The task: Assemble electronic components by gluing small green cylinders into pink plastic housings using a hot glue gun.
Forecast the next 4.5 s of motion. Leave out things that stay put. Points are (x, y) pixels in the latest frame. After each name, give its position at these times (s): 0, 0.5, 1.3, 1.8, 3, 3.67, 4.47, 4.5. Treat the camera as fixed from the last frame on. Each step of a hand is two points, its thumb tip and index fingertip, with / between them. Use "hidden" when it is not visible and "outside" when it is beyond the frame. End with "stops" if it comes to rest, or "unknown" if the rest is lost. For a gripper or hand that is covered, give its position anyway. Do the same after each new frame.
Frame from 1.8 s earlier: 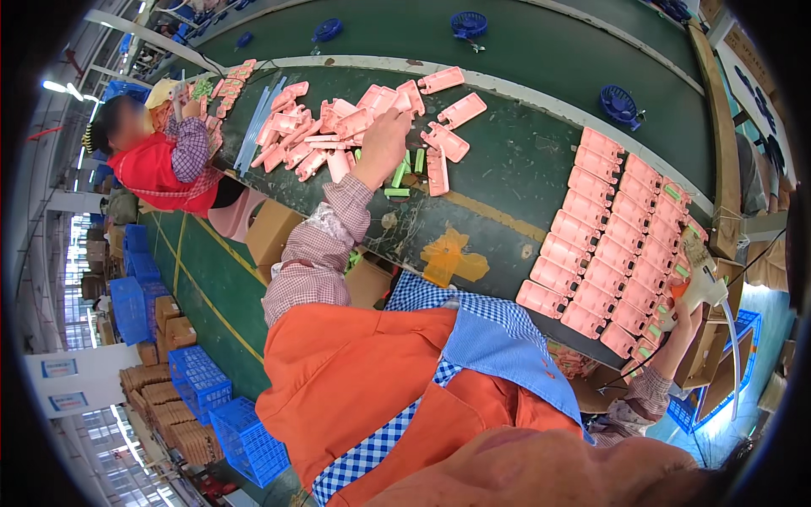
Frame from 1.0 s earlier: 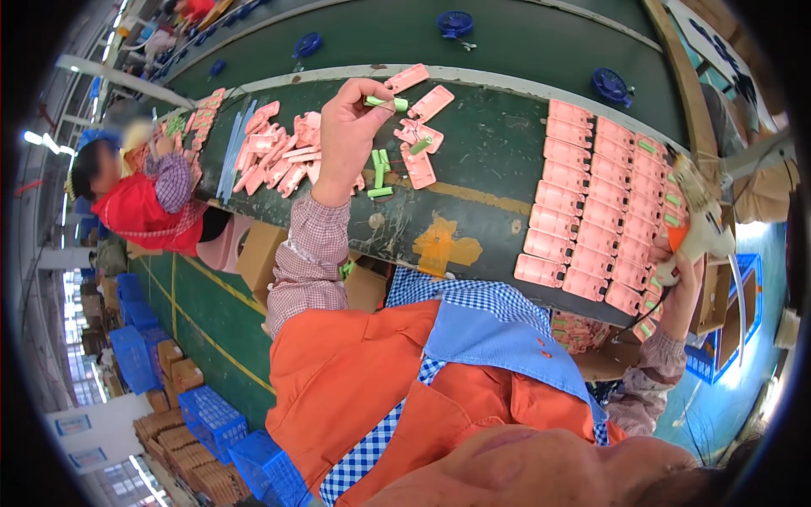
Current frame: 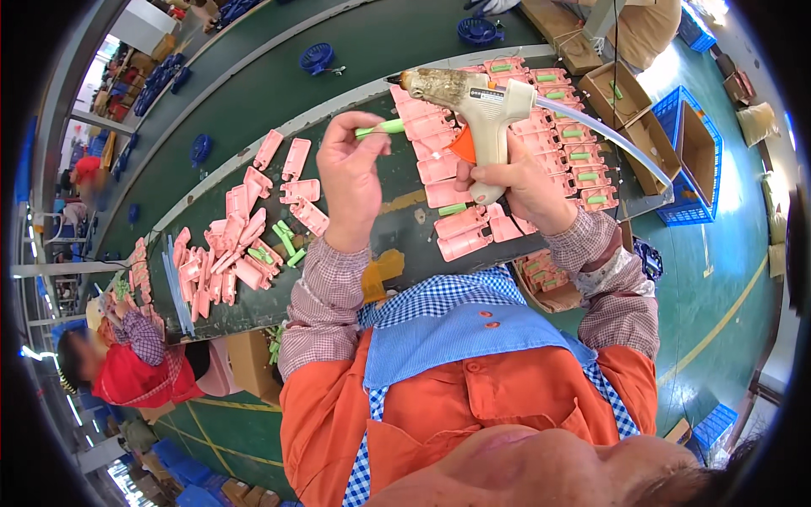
white hot glue gun: (482, 108) (559, 107) (594, 137) (598, 142) (598, 142) (576, 102) (565, 98) (565, 98)
green wired cylinder: (383, 128) (323, 187) (328, 201) stops
green wired cylinder: (452, 208) (448, 205) (456, 206) (436, 207) (454, 189) (466, 133) (501, 79) (505, 78)
left hand: (381, 132)/(376, 121) (320, 185)/(315, 183) (450, 211)/(452, 206) (443, 220)/(436, 210) (448, 192)/(447, 184) (459, 135)/(456, 139) (501, 85)/(491, 84) (505, 85)/(494, 83)
right hand: (478, 171)/(465, 129) (552, 156)/(536, 125) (582, 178)/(572, 153) (585, 180)/(577, 151) (600, 168)/(585, 154) (574, 132)/(563, 116) (557, 127)/(553, 114) (557, 126)/(554, 114)

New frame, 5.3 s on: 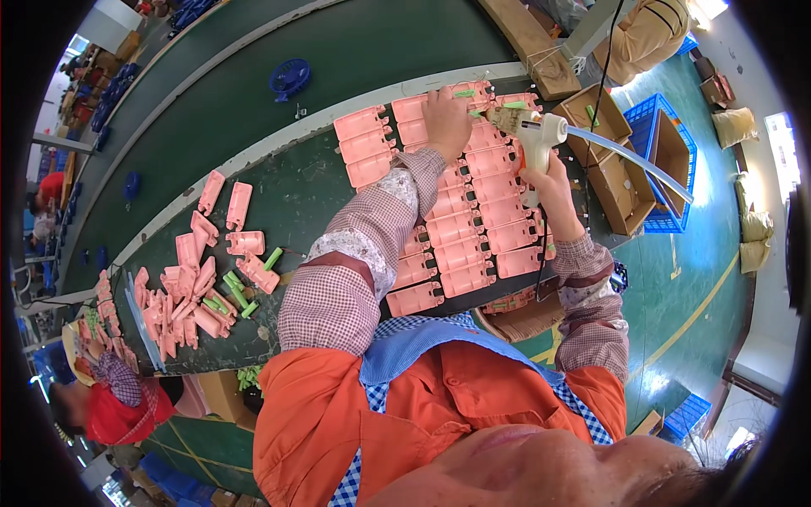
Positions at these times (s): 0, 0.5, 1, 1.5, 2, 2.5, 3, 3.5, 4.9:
white hot glue gun: (536, 134) (539, 135) (548, 141) (537, 163) (537, 162) (545, 171) (544, 162) (543, 160) (538, 188)
green wired cylinder: (272, 259) (275, 256) (277, 254) (303, 223) (421, 154) (481, 133) stops
green wired cylinder: (239, 298) (239, 298) (239, 298) (239, 298) (239, 298) (239, 298) (239, 298) hidden (358, 189)
left hand: (471, 117)/(466, 111) (327, 141)/(323, 134) (277, 254)/(275, 245) (296, 225)/(301, 217) (420, 154)/(420, 150) (479, 134)/(471, 127) (478, 135)/(476, 131) (422, 163)/(416, 158) (354, 196)/(356, 183)
right hand: (525, 172)/(522, 153) (527, 170)/(525, 154) (537, 173)/(533, 157) (528, 198)/(523, 177) (528, 196)/(525, 179) (533, 207)/(531, 186) (531, 199)/(531, 183) (530, 196)/(529, 181) (529, 229)/(524, 210)

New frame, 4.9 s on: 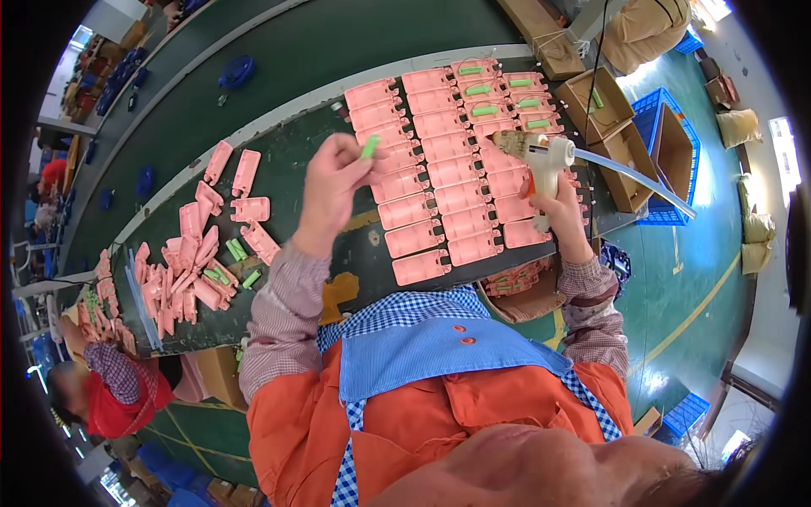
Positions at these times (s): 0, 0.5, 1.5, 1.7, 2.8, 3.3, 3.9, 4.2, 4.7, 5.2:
white hot glue gun: (545, 158) (558, 161) (560, 169) (557, 163) (566, 164) (526, 165) (567, 180) (567, 190) (555, 188) (566, 197)
green wired cylinder: (369, 148) (485, 126) (496, 132) stops
green wired cylinder: (251, 279) (251, 279) (251, 279) (251, 279) (343, 214) (463, 211) (486, 239) (481, 211) (480, 159) (506, 156)
left hand: (364, 156)/(367, 144) (484, 134)/(478, 124) (484, 127)/(479, 109) (440, 149)/(434, 135) (344, 216)/(341, 201) (468, 212)/(463, 205) (493, 244)/(490, 241) (484, 214)/(478, 210) (478, 163)/(472, 165) (503, 157)/(497, 148)
right hand: (536, 198)/(531, 180) (543, 198)/(542, 176) (542, 205)/(545, 187) (541, 199)/(546, 181) (556, 205)/(550, 188) (532, 217)/(503, 177) (565, 222)/(550, 185) (560, 228)/(552, 197) (542, 226)/(538, 203) (551, 233)/(550, 210)

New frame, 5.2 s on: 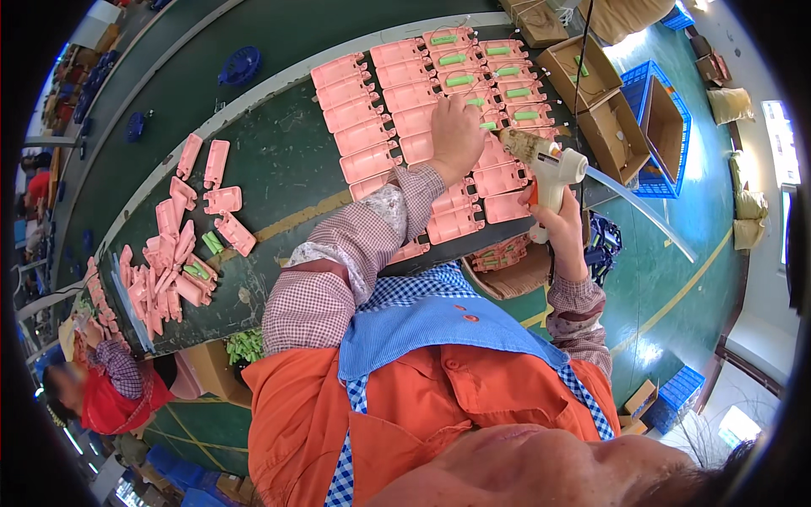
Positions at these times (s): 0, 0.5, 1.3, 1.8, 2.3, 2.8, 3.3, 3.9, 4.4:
white hot glue gun: (553, 169) (552, 161) (562, 167) (561, 165) (555, 174) (544, 189) (559, 196) (558, 195) (558, 188)
green wired cylinder: (209, 243) (209, 243) (209, 243) (214, 239) (220, 214) (439, 149) (492, 150) stops
left hand: (484, 128)/(476, 119) (481, 133)/(478, 117) (237, 206)/(234, 203) (212, 242)/(205, 232) (210, 208)/(212, 217) (433, 154)/(432, 150) (485, 153)/(480, 145) (484, 154)/(484, 141) (401, 164)/(397, 156)
right hand: (537, 207)/(535, 182) (535, 200)/(534, 179) (547, 200)/(547, 176) (546, 198)/(546, 178) (537, 218)/(538, 196) (531, 232)/(526, 209) (541, 237)/(540, 215) (538, 233)/(539, 216) (543, 226)/(546, 207)

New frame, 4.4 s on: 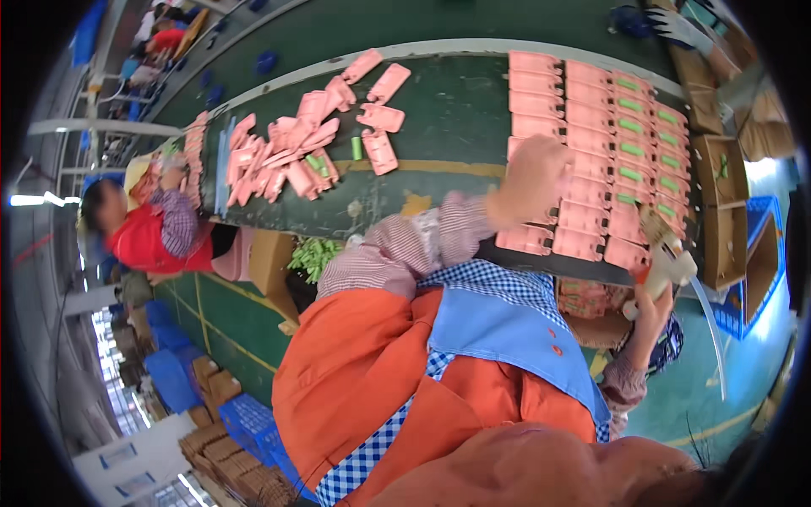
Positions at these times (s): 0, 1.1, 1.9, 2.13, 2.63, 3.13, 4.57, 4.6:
white hot glue gun: (668, 260) (653, 282) (659, 295) (658, 290) (655, 292) (663, 286) (646, 314) (644, 312)
green wired cylinder: (357, 148) (498, 143) (628, 223) stops
green wired cylinder: (314, 162) (314, 162) (314, 162) (314, 162) (314, 162) (314, 162) (540, 168) (558, 182)
left hand: (561, 167)/(561, 159) (482, 133)/(478, 137) (622, 223)/(622, 210) (618, 221)/(618, 214) (617, 220)/(622, 208) (409, 145)/(409, 141) (535, 175)/(538, 167) (550, 186)/(553, 178)
right hand: (642, 287)/(650, 272) (625, 313)/(633, 290) (627, 319)/(639, 301) (628, 315)/(639, 298) (624, 315)/(633, 304) (634, 313)/(648, 293) (614, 339)/(630, 315) (613, 339)/(628, 314)

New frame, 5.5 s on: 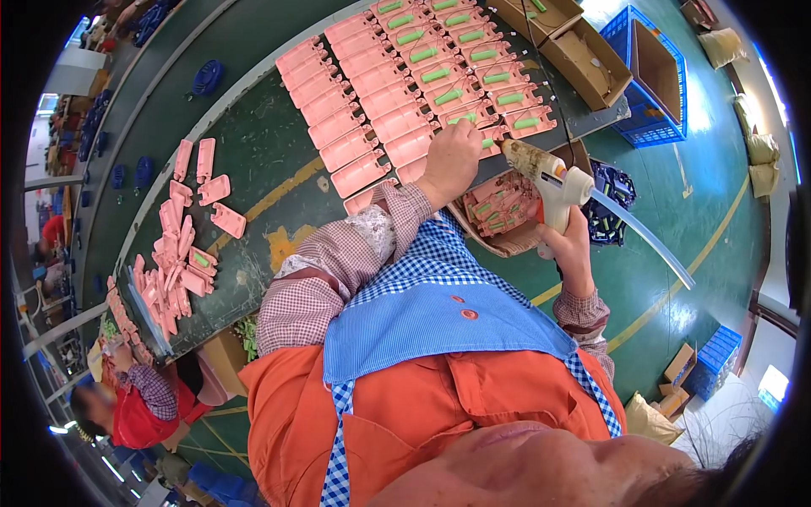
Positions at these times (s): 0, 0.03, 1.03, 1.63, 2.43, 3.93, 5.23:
white hot glue gun: (559, 186) (558, 186) (564, 182) (507, 141) (412, 63) (404, 13) (414, 17)
green wired cylinder: (200, 260) (200, 260) (200, 260) (200, 260) (191, 242) (362, 30) (330, 33)
pink plastic housing: (203, 262) (203, 262) (203, 262) (209, 257) (219, 251) stops
left hand: (477, 152)/(473, 141) (477, 152)/(474, 142) (385, 147)/(379, 137) (206, 259)/(204, 263) (198, 245)/(195, 244) (355, 35)/(351, 32) (225, 219)/(212, 213)
right hand: (540, 227)/(543, 202) (540, 226)/(542, 201) (547, 225)/(550, 197) (503, 188)/(493, 148) (420, 111)/(405, 90) (405, 49)/(403, 40) (413, 49)/(412, 36)

